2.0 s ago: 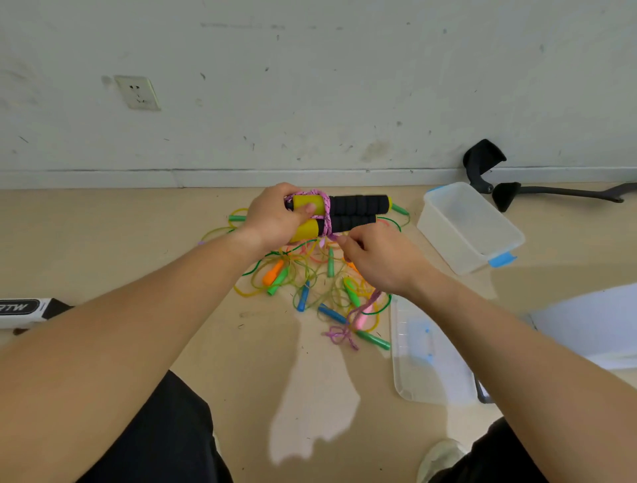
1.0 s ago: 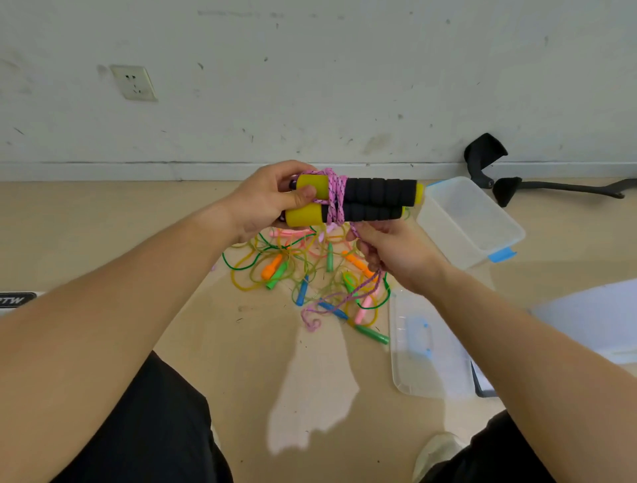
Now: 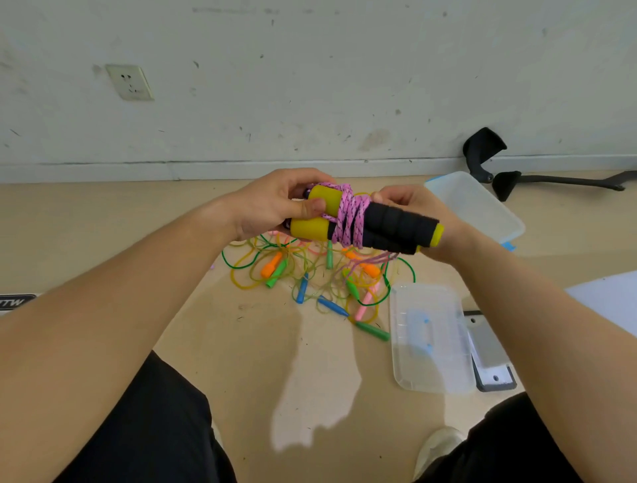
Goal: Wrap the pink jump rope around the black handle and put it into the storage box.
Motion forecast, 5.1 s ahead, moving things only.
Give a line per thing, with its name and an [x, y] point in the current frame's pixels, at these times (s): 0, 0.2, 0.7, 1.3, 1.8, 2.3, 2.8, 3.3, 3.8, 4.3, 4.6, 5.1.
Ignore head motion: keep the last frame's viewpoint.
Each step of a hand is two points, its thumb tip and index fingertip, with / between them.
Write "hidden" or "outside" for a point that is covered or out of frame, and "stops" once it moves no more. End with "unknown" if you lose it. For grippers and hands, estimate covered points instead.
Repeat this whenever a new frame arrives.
pink jump rope with black and yellow handles: [353, 221] [348, 204] [330, 196] [351, 224] [345, 200] [340, 194] [337, 217] [319, 244] [320, 257] [313, 255] [310, 263] [313, 255]
left hand: [331, 206]/[338, 191] [320, 193]/[326, 180] [306, 188]/[302, 172] [321, 207]/[328, 194] [313, 191]/[319, 184] [310, 190]/[308, 187] [338, 206]/[337, 204] [334, 225]/[333, 213] [341, 247]/[343, 238] [338, 246]/[341, 239] [358, 262]/[344, 249] [350, 247]/[355, 235]
right hand: [364, 209]/[370, 217] [372, 227]/[371, 228] [348, 219]/[364, 244] [370, 200]/[382, 220] [386, 214]/[384, 219] [372, 210]/[363, 225] [359, 207]/[361, 240] [349, 241]/[360, 256] [356, 237]/[356, 233] [339, 235]/[369, 224] [338, 247]/[359, 238] [357, 218]/[377, 223]

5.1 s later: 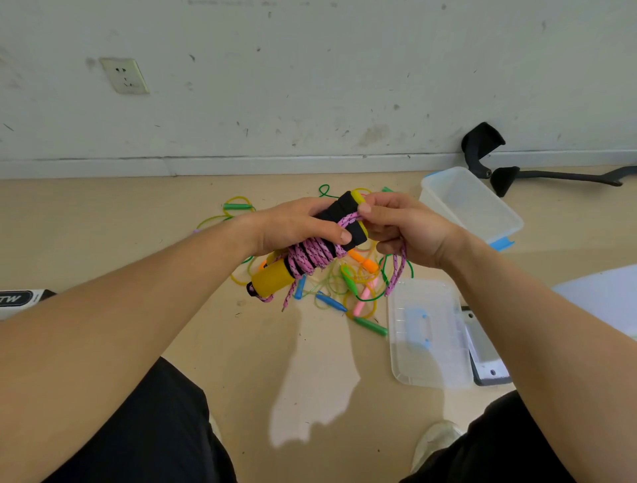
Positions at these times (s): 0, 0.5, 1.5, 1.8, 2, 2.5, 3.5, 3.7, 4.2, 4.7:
pink jump rope with black and yellow handles: [311, 250] [310, 250] [305, 247] [303, 247] [306, 247] [301, 246] [309, 251] [311, 247] [322, 221] [341, 226]
left hand: [348, 241]/[353, 230] [356, 242]/[359, 223] [340, 222]/[339, 217] [346, 224]/[341, 220] [354, 213]/[345, 213] [335, 209]/[323, 197] [325, 211]/[306, 200] [322, 204]/[302, 202] [313, 204]/[314, 217] [351, 207]/[346, 218]
right hand: [355, 212]/[375, 218] [355, 223]/[353, 223] [346, 230]/[341, 228] [340, 223]/[339, 236] [340, 248]/[340, 246] [334, 245]/[327, 264] [339, 244]/[336, 248] [318, 264]/[333, 240] [322, 229]/[353, 241] [362, 220]/[373, 246]

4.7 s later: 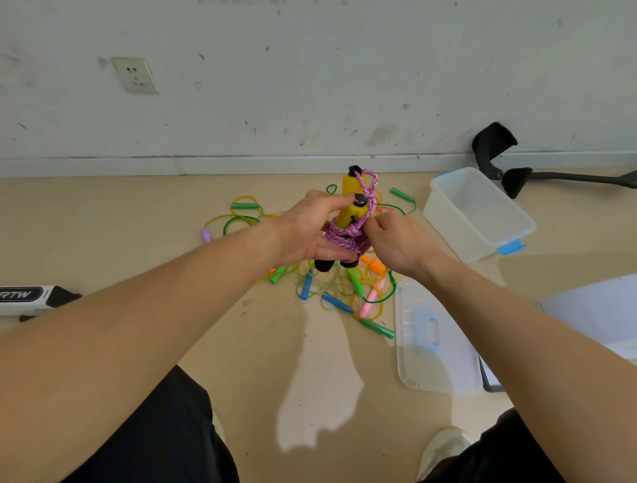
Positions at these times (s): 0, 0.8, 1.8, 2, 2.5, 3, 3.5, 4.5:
pink jump rope with black and yellow handles: [348, 225] [327, 247] [357, 255] [351, 245] [353, 242] [345, 242] [355, 244] [366, 248]
left hand: [359, 206]/[354, 217] [334, 216]/[328, 200] [358, 233]/[346, 218] [348, 219]/[337, 206] [342, 202]/[335, 203] [333, 205]/[337, 198] [348, 202]/[344, 203] [360, 215]/[353, 211]
right hand: [370, 219]/[381, 246] [346, 243]/[329, 248] [374, 195]/[374, 198] [378, 193]/[366, 200] [381, 198]/[358, 188] [365, 207]/[361, 197] [365, 214]/[362, 203] [363, 211]/[371, 211]

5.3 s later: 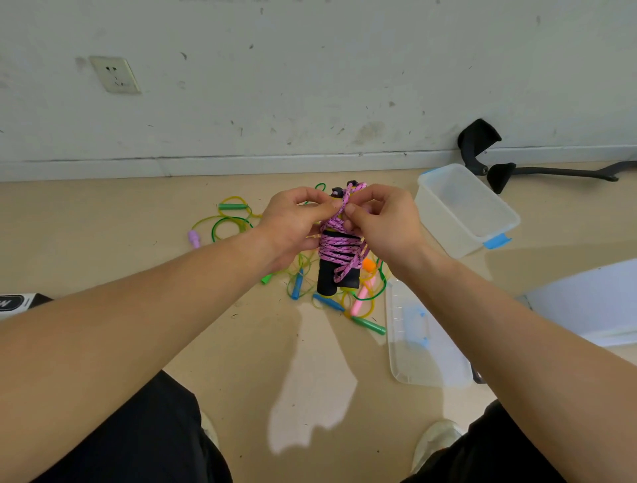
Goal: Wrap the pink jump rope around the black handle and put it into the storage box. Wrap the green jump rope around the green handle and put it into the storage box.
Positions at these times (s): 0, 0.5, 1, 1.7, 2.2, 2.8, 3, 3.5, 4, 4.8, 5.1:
pink jump rope with black and yellow handles: [341, 244] [342, 247] [335, 253] [346, 249] [347, 265] [320, 249] [349, 237] [408, 255] [498, 221] [479, 215] [446, 252]
clear plastic storage box with blue latches: [467, 208] [467, 208] [467, 208] [467, 208] [467, 208] [467, 208] [467, 208] [467, 208] [467, 208] [454, 216] [446, 227]
left hand: [342, 205]/[334, 203] [344, 208]/[337, 206] [329, 207]/[327, 212] [321, 204]/[321, 205] [321, 204]/[318, 194] [336, 188]/[333, 183] [364, 181]/[363, 177] [421, 184]/[413, 183] [441, 229]/[438, 227] [433, 235]/[442, 236] [413, 247]/[428, 241]
right hand: [350, 211]/[347, 211] [351, 216]/[351, 211] [328, 227]/[356, 215] [344, 211]/[351, 212] [327, 244]/[341, 232] [337, 257]/[344, 232] [351, 253]/[358, 212] [402, 232]/[420, 247] [503, 198]/[508, 214] [475, 204]/[487, 201] [430, 241]/[437, 235]

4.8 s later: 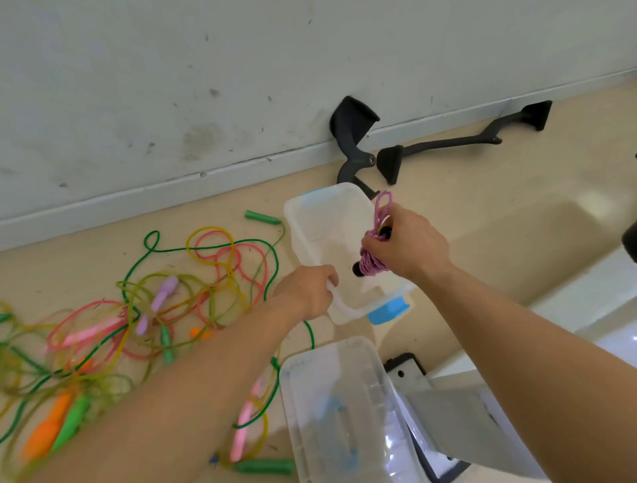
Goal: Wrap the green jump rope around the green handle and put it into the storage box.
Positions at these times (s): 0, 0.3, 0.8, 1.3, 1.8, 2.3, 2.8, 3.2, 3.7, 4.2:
pink jump rope with black and yellow handles: [375, 251] [345, 315] [323, 311] [324, 325] stops
clear plastic storage box with blue latches: [343, 251] [335, 277] [339, 297] stops
green jump rope with bright green handles: [149, 299] [149, 299] [149, 299] [149, 299] [149, 299] [231, 390] [219, 402] [113, 393] [63, 351] [129, 326]
left hand: [323, 289]/[336, 285] [294, 324]/[317, 303] [224, 330]/[231, 316] [112, 448]/[132, 428] outside/[164, 463] [162, 462]/[172, 446] outside outside unknown
right hand: [366, 234]/[380, 225] [318, 305]/[328, 289] [316, 287]/[321, 266] [209, 365]/[217, 331] [228, 449]/[232, 429] [217, 446]/[234, 445] outside outside outside outside

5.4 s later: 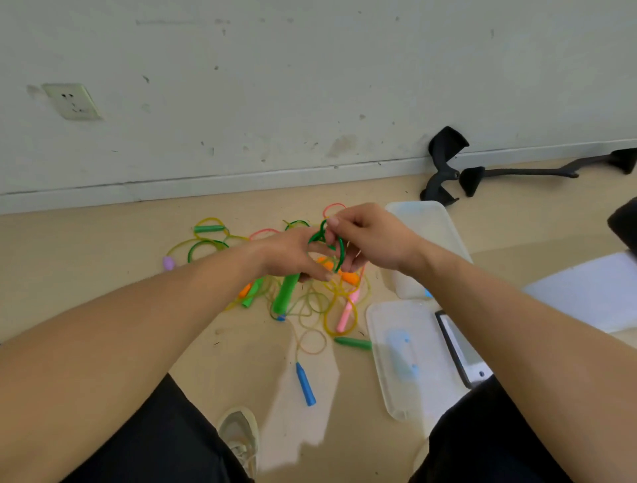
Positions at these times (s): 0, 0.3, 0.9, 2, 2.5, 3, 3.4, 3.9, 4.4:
green jump rope with bright green handles: [317, 251] [339, 233] [263, 227] [333, 234] [256, 212] [225, 206] [293, 245] [306, 238] [254, 222]
left hand: [327, 279]/[335, 256] [350, 245]/[345, 254] [276, 220]/[276, 244] [342, 253]/[342, 251] [262, 202]/[269, 202] [230, 214]/[235, 206] [290, 278]/[296, 248] [321, 221]/[321, 244] [256, 178]/[268, 205]
right hand: [327, 219]/[331, 243] [372, 193]/[361, 225] [287, 288]/[273, 263] [378, 197]/[365, 223] [273, 293]/[284, 282] [258, 268]/[271, 282] [302, 208]/[316, 241] [363, 230]/[348, 244] [249, 297]/[254, 300]

